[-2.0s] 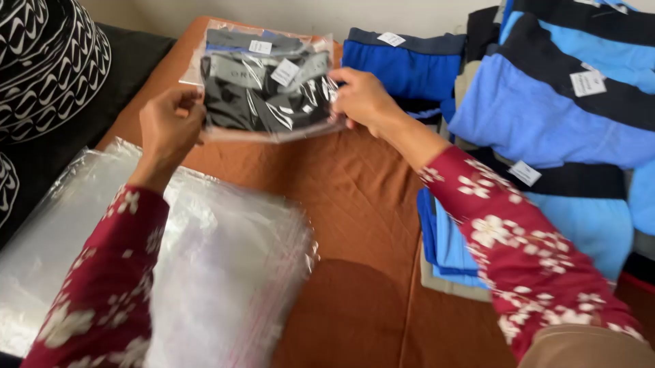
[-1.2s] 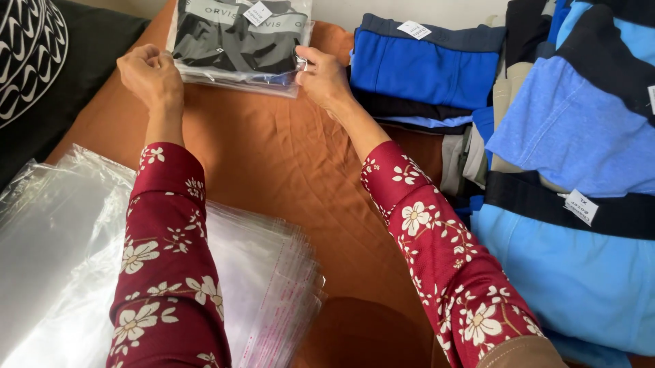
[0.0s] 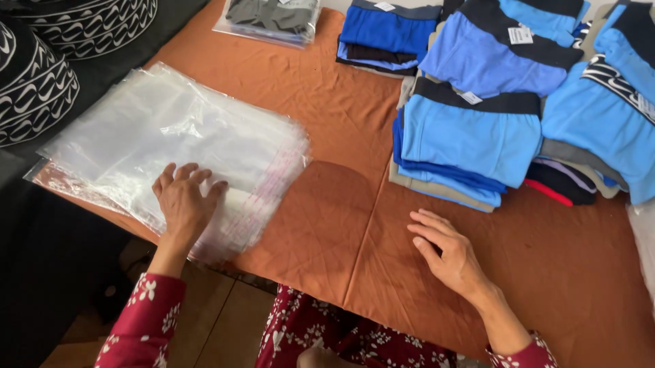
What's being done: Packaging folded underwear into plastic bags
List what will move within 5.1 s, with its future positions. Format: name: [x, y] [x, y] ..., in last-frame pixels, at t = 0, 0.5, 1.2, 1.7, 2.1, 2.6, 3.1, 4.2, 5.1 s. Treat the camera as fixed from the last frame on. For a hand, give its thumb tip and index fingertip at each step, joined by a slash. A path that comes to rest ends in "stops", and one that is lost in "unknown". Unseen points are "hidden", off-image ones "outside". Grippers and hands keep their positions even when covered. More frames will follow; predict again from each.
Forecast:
clear plastic bag: [179, 155] [182, 158] [287, 192] [380, 243] [379, 244] [389, 242] [389, 260] [396, 252] [386, 253]
royal blue underwear with dark waistband: [387, 26] [387, 26] [387, 26] [387, 26] [387, 26] [387, 26] [387, 26] [379, 26] [396, 214]
left hand: [222, 185]/[209, 174] [223, 184]/[216, 179] [324, 199]/[320, 200] [444, 284]/[436, 279] [371, 271]/[347, 224] [350, 220]/[337, 189] [368, 65]/[368, 72] [364, 5]/[361, 8] [374, 205]/[366, 221]
right hand: [416, 240]/[407, 228] [415, 241]/[409, 234] [429, 230]/[421, 221] [487, 238]/[485, 224] [472, 231]/[499, 206] [482, 242]/[497, 223] [494, 239]/[491, 222] [496, 233]/[496, 223] [448, 249]/[408, 242]

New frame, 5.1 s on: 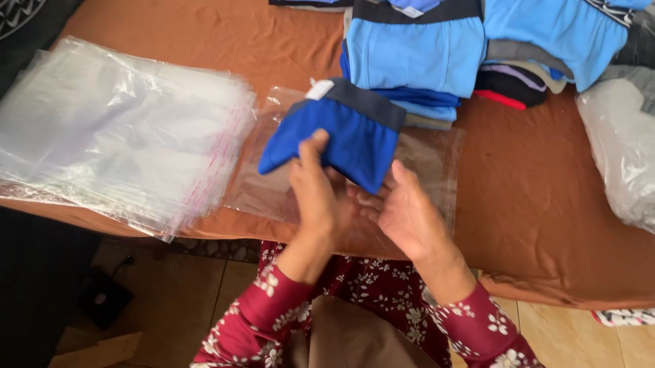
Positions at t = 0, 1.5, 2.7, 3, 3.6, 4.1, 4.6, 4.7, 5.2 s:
clear plastic bag: [343, 184] [343, 184] [346, 185] [333, 202] [300, 165] [308, 162] [314, 162] [320, 163] [330, 162]
royal blue underwear with dark waistband: [338, 135] [403, 208] [484, 214] [508, 219] [485, 227] [465, 231] [459, 233] [454, 228] [409, 212]
left hand: [316, 133]/[315, 153] [369, 229]/[352, 201] [325, 209]/[310, 172] [301, 209]/[304, 172] [267, 141]/[271, 112] [333, 233]/[321, 222] [334, 216]/[332, 216] [341, 212]/[341, 209] [355, 182]/[359, 190]
right hand: [397, 159]/[362, 165] [448, 189]/[450, 178] [511, 213]/[514, 190] [539, 220]/[543, 198] [514, 230]/[514, 207] [493, 235]/[494, 210] [487, 240]/[487, 212] [483, 238]/[484, 208] [431, 224]/[427, 200]

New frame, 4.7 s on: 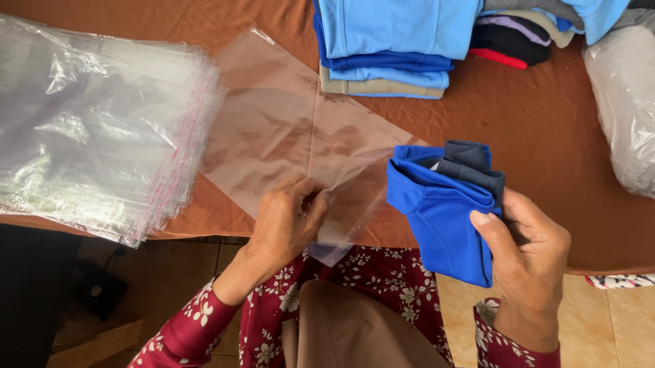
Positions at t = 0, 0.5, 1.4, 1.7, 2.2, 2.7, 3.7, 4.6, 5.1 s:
clear plastic bag: [297, 145] [305, 145] [311, 145] [311, 134] [316, 146] [316, 163] [322, 165] [311, 161] [310, 163]
royal blue underwear with dark waistband: [448, 210] [398, 197] [347, 167] [341, 157] [314, 152] [327, 160] [329, 165] [303, 157] [295, 157]
left hand: [324, 198]/[324, 195] [336, 167]/[341, 175] [427, 228]/[424, 223] [443, 241]/[445, 237] [432, 213]/[434, 215] [397, 287]/[384, 221] [335, 235]/[298, 202] [369, 232]/[377, 206] [375, 261]/[355, 209]
right hand: [480, 220]/[481, 186] [424, 208]/[418, 181] [377, 180]/[369, 157] [371, 165]/[367, 134] [328, 154]/[331, 121] [373, 162]/[378, 129] [336, 234]/[308, 196] [314, 189]/[287, 153] [328, 191]/[301, 142]

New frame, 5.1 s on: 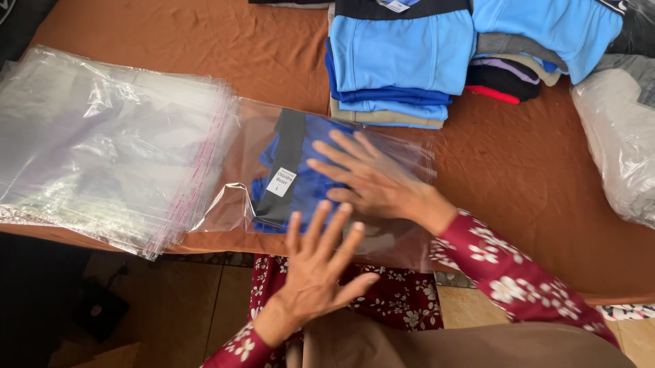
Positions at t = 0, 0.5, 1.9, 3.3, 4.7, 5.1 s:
clear plastic bag: [319, 180] [320, 178] [352, 205] [370, 179] [365, 190] [363, 195]
royal blue underwear with dark waistband: [305, 174] [303, 174] [338, 204] [363, 172] [358, 185] [355, 188]
left hand: [379, 274]/[360, 222] [205, 214]/[195, 204] [241, 203]/[238, 201] [274, 146]/[275, 143] [243, 205]/[232, 179] [249, 183]/[238, 178]
right hand: [335, 206]/[311, 161] [418, 272]/[413, 252] [483, 236]/[480, 222] [480, 146]/[486, 124] [435, 281]/[428, 280] [424, 280]/[429, 233]

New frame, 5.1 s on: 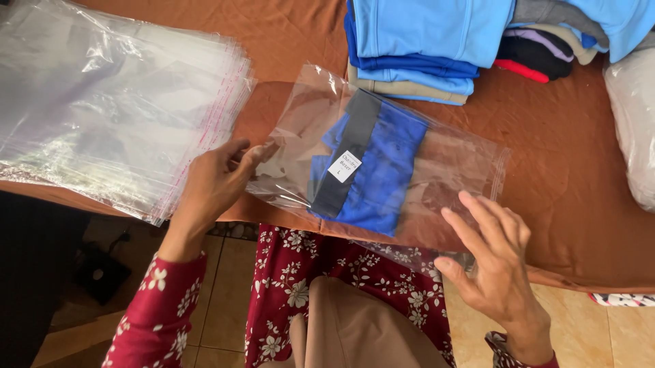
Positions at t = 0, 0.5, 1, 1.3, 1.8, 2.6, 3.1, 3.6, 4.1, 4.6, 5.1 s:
clear plastic bag: [377, 172] [375, 170] [367, 171] [368, 172] [372, 168] [388, 182] [389, 198] [382, 200] [368, 211] stops
royal blue underwear with dark waistband: [368, 164] [364, 163] [359, 163] [357, 164] [357, 163] [370, 163] [381, 177] [379, 185] [365, 194] [361, 198] [359, 199]
left hand: [260, 153]/[247, 147] [269, 140]/[259, 136] [297, 52]/[299, 68] [307, 62]/[310, 64] [309, 56]/[309, 58] [339, 62]/[336, 62] [328, 229]/[321, 218] [332, 248]/[337, 252] [274, 176]/[271, 172] [269, 115]/[269, 109] [272, 113]/[269, 106]
right hand: [437, 260]/[444, 214] [444, 248]/[447, 207] [487, 170]/[491, 151] [479, 169]/[481, 161] [494, 161]/[495, 164] [511, 206]/[505, 203] [506, 213]/[509, 198] [462, 183]/[458, 188] [427, 102]/[417, 104] [396, 98]/[389, 92] [395, 97]/[393, 102]

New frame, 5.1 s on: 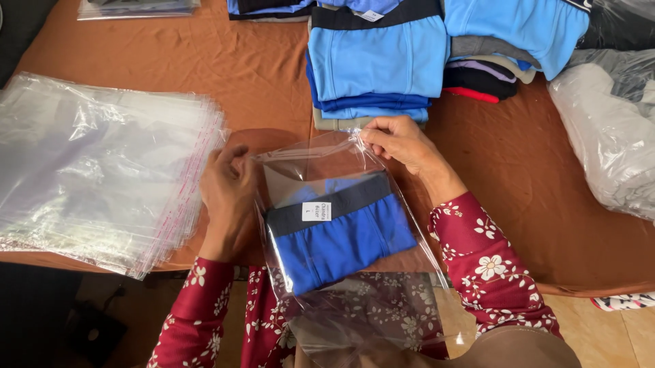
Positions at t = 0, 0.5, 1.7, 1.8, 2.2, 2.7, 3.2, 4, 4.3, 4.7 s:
clear plastic bag: [348, 243] [349, 244] [352, 245] [352, 246] [354, 242] [348, 235] [351, 247] [352, 247] [354, 257] [355, 251]
royal blue underwear with dark waistband: [341, 231] [344, 231] [347, 231] [347, 231] [344, 226] [345, 223] [348, 230] [351, 232] [350, 238] [349, 256]
left hand: [250, 160]/[247, 153] [351, 133]/[347, 130] [352, 128]/[352, 130] [352, 127]/[352, 130] [301, 140]/[293, 132] [276, 278]/[275, 285] [292, 287]/[298, 287] [286, 291]/[289, 285] [269, 289]/[265, 275] [273, 252]/[265, 233]
right hand: [363, 133]/[362, 137] [366, 136]/[371, 133] [381, 127]/[377, 113] [380, 123]/[375, 114] [397, 119]/[395, 126] [427, 234]/[430, 231] [423, 251]/[427, 251] [451, 254]/[445, 249] [495, 261]/[490, 244] [488, 229]/[496, 215]

